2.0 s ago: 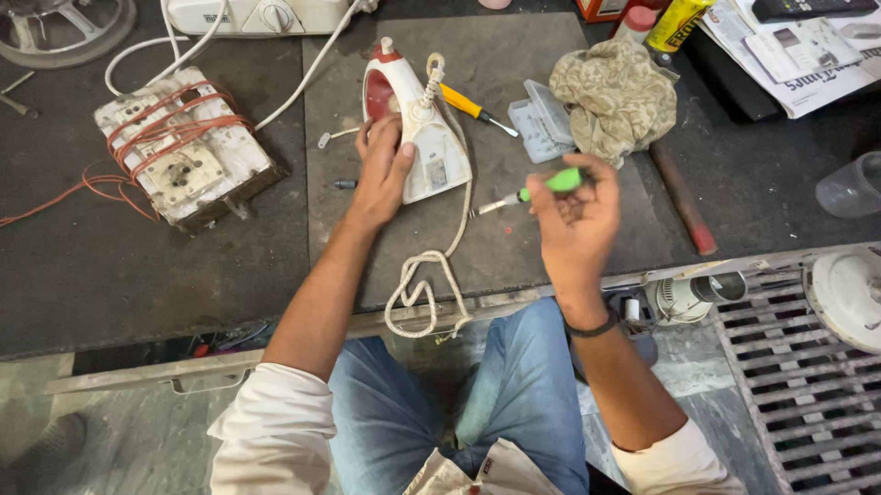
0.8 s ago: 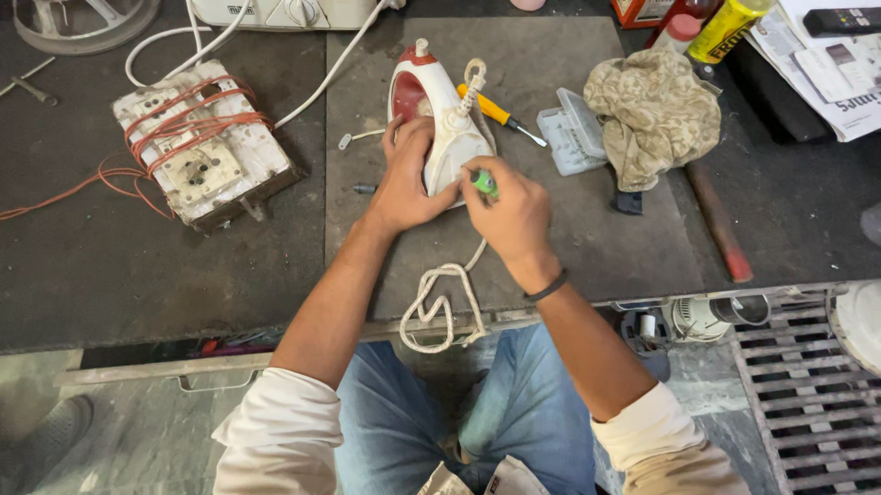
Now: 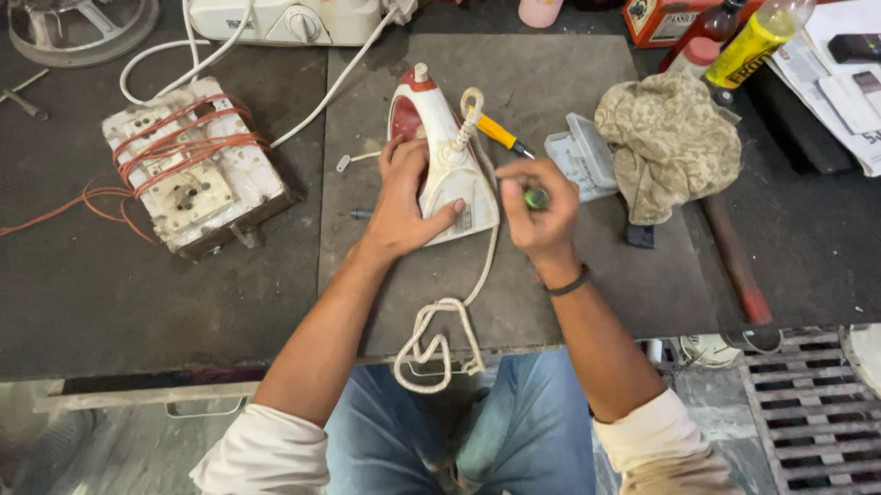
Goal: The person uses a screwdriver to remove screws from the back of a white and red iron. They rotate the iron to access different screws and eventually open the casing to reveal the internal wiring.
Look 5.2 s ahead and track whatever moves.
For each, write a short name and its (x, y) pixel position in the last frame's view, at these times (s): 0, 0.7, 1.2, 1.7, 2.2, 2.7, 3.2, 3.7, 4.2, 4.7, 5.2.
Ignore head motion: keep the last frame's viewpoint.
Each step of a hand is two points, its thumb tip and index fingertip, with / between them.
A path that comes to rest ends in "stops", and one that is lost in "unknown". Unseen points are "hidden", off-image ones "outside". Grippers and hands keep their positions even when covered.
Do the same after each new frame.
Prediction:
green-handled screwdriver: (531, 197) (555, 245) (521, 277) (501, 276) stops
right hand: (508, 180)/(507, 173) (584, 250)/(549, 219) (504, 319)/(518, 272) (481, 310)/(498, 273) (478, 310)/(496, 270) (480, 307)/(499, 267) (486, 301)/(502, 261) (499, 290)/(509, 252) (498, 292)/(510, 255) (497, 297)/(508, 259) (496, 303)/(508, 263)

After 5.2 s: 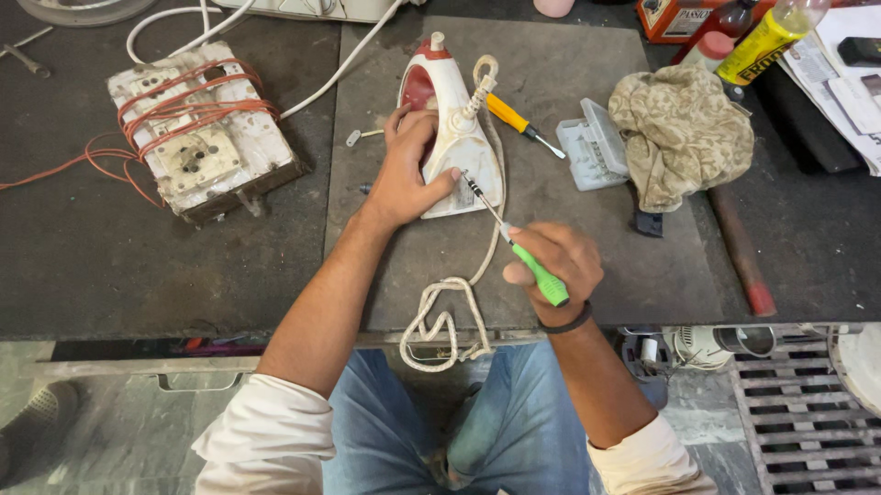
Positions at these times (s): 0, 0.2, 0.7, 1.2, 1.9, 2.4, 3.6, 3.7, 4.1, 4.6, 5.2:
green-handled screwdriver: (513, 241) (514, 241) (507, 243) (512, 235) (517, 232) (513, 234) (516, 227) (517, 227) (511, 233) (497, 239) (492, 241)
right hand: (505, 272)/(517, 235) (503, 271)/(516, 232) (494, 250)/(511, 239) (495, 246)/(534, 254) (510, 246)/(533, 268) (529, 265)/(539, 278) (534, 258)/(554, 267) (535, 257)/(562, 267) (518, 261)/(551, 274) (506, 279)/(493, 283) (501, 283)/(502, 294)

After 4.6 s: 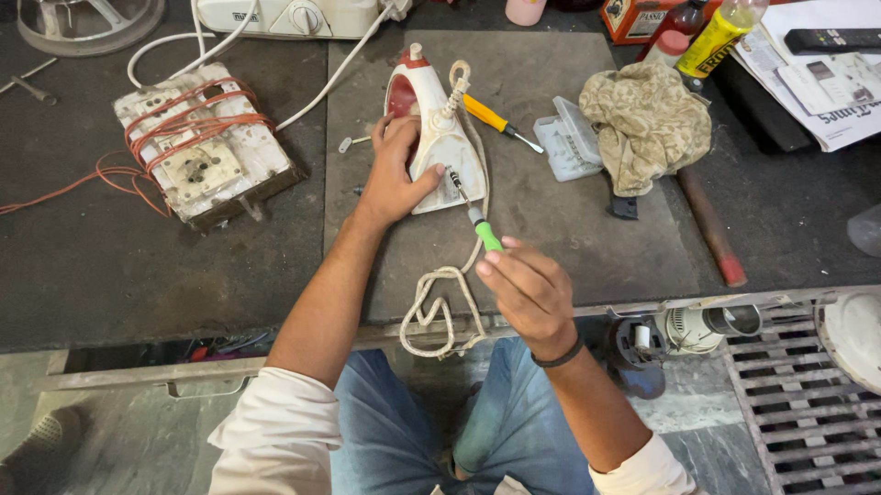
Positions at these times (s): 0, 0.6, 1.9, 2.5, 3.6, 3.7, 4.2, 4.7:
green-handled screwdriver: (480, 224) (477, 227) (480, 224) (478, 223) (480, 229) (486, 236) (570, 153) (490, 117)
right hand: (492, 261)/(479, 263) (488, 266)/(488, 273) (491, 262)/(481, 261) (491, 265)/(480, 268) (486, 258)/(499, 265) (489, 261)/(508, 269) (557, 148)/(563, 127) (467, 115)/(471, 121)

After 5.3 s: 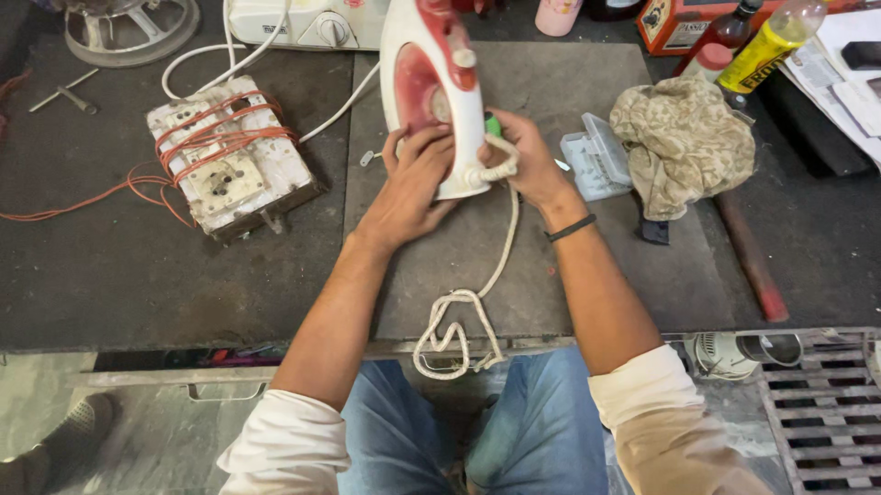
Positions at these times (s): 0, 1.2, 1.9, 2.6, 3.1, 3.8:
white and red iron: (434, 94) (469, 90) (490, 124) (469, 135) (459, 136) (455, 134)
green-handled screwdriver: (493, 128) (532, 125) (578, 109) (552, 115) (538, 118) (543, 119)
left hand: (458, 201)/(463, 147) (454, 195)/(457, 134) (402, 128)/(430, 111) (408, 141)/(446, 135) (406, 134)/(421, 123) (413, 143)/(410, 115)
right hand: (476, 147)/(466, 130) (497, 134)/(486, 111) (570, 94)/(513, 78) (537, 102)/(512, 110) (526, 120)/(495, 118) (527, 123)/(503, 132)

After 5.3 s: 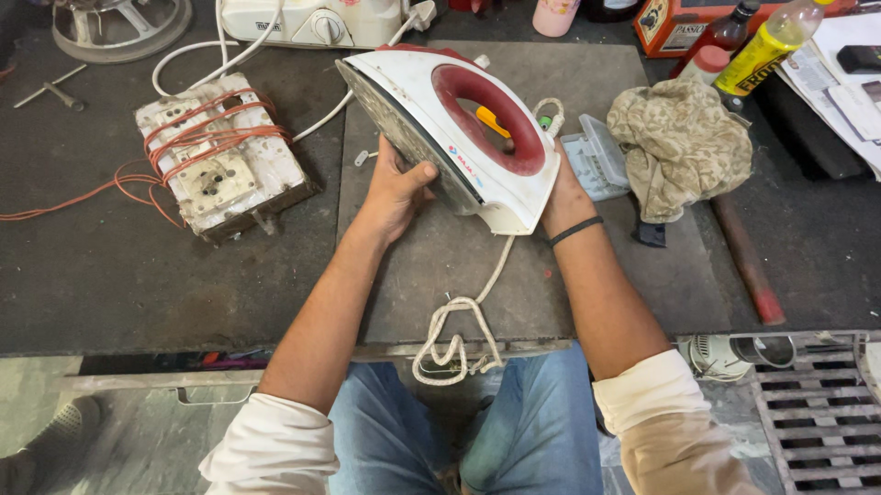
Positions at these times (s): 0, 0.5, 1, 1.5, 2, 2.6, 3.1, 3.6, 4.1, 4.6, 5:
white and red iron: (460, 135) (461, 135) (460, 135) (468, 137) (496, 131) (473, 155) (463, 152) stops
green-handled screwdriver: (545, 122) (546, 123) (547, 122) (565, 115) (588, 107) (522, 119) (565, 150) (539, 257) (518, 261) stops
left hand: (434, 166)/(409, 112) (438, 167)/(411, 111) (435, 168)/(411, 115) (418, 155)/(419, 123) (419, 139)/(411, 101) (478, 229)/(469, 161) (469, 208)/(459, 149) (467, 199)/(451, 143) (470, 201)/(457, 145) stops
right hand: (540, 118)/(505, 135) (539, 117)/(505, 131) (537, 115)/(505, 125) (543, 99)/(511, 109) (577, 96)/(537, 114) (490, 118)/(480, 89) (587, 109)/(554, 90) (521, 267)/(534, 241) (505, 254)/(510, 245) stops

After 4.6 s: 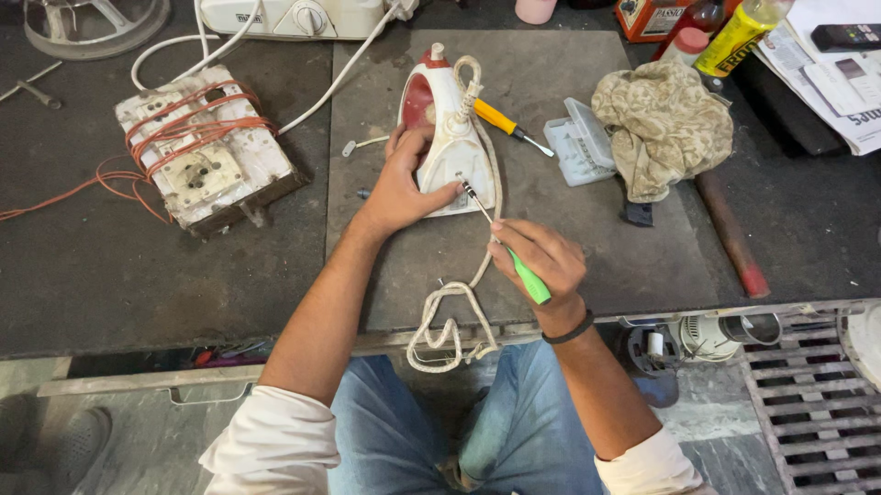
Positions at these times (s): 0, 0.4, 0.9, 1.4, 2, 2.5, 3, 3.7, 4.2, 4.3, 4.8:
green-handled screwdriver: (505, 243) (504, 243) (496, 245) (488, 244) (496, 232) (486, 231) (475, 239) (472, 240) (477, 238) (474, 240) (470, 237)
right hand: (489, 239)/(497, 227) (491, 238)/(497, 225) (470, 249)/(490, 245) (478, 260)/(489, 262) (488, 235)/(521, 266) (477, 258)/(496, 261) (471, 278)/(467, 290) (472, 275)/(488, 293) (476, 275)/(485, 288) (467, 283)/(478, 292) (468, 284)/(460, 292)

